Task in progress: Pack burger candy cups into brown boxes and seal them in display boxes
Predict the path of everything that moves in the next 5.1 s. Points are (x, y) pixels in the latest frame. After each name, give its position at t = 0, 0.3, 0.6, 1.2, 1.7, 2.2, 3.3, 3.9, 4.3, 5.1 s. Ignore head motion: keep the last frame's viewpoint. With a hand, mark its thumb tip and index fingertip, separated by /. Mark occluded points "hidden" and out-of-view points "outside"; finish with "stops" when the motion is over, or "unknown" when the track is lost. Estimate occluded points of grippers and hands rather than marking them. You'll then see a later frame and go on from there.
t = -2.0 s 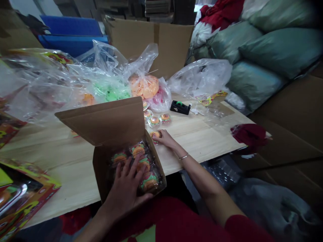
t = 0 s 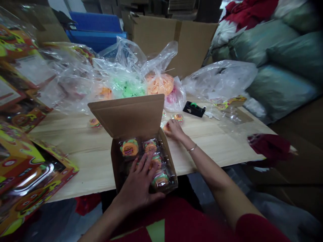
burger candy cup: (167, 128) (166, 129) (180, 124) (150, 143) stops
burger candy cup: (178, 118) (178, 118) (178, 118) (178, 118) (178, 132) (176, 131) (130, 168) stops
burger candy cup: (95, 123) (95, 123) (95, 123) (95, 123) (95, 123) (95, 123) (95, 123) (101, 131) (97, 164) (159, 157)
burger candy cup: hidden hidden hidden hidden hidden hidden hidden (165, 114) (168, 121) (175, 134)
left hand: (164, 196)/(159, 164) (164, 197)/(158, 165) (164, 197)/(159, 165) (164, 198)/(158, 166) (164, 198)/(158, 165) (163, 197)/(159, 165) (118, 171)/(119, 163) (104, 133)/(100, 130) (103, 167)/(92, 162) (159, 166)/(157, 153)
right hand: (165, 131)/(166, 129) (163, 131)/(166, 128) (177, 129)/(178, 119) (153, 142)/(151, 137) (175, 126)/(174, 125) (175, 131)/(175, 124) (130, 173)/(124, 165) (167, 110)/(164, 115) unknown

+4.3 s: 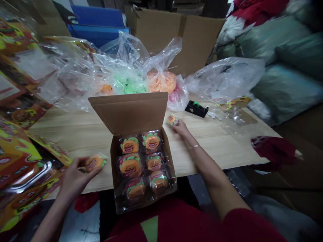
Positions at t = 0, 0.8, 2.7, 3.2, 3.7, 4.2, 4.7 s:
burger candy cup: (96, 163) (159, 157) (156, 165) stops
burger candy cup: (170, 120) (176, 133) (178, 140) (189, 157) (162, 185) (161, 184) (159, 187)
burger candy cup: hidden hidden (93, 180) (79, 186) (97, 199) (133, 192) (133, 190)
left hand: (101, 166)/(90, 160) (159, 167)/(158, 154) (66, 179)/(77, 183) (85, 188)/(68, 179) (88, 204)/(95, 178) (132, 205)/(127, 189) (130, 196)/(125, 174)

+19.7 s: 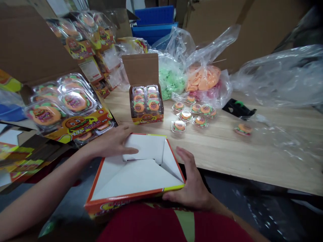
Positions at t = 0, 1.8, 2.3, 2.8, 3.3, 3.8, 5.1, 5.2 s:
cardboard burger display box: (137, 171) hidden (153, 115) (153, 115) (153, 115) (153, 115) (155, 120) (154, 119)
clear plastic tray: (283, 141) (292, 142) (283, 141) (244, 139) (185, 144) (169, 136) (157, 133) (157, 132)
right hand: (163, 199)/(175, 150) (272, 144)/(282, 137) (287, 145)/(280, 142) (283, 137)/(274, 132) (251, 140)/(265, 128) (217, 141)/(210, 137) (158, 148)/(158, 149) (158, 148)/(159, 148)

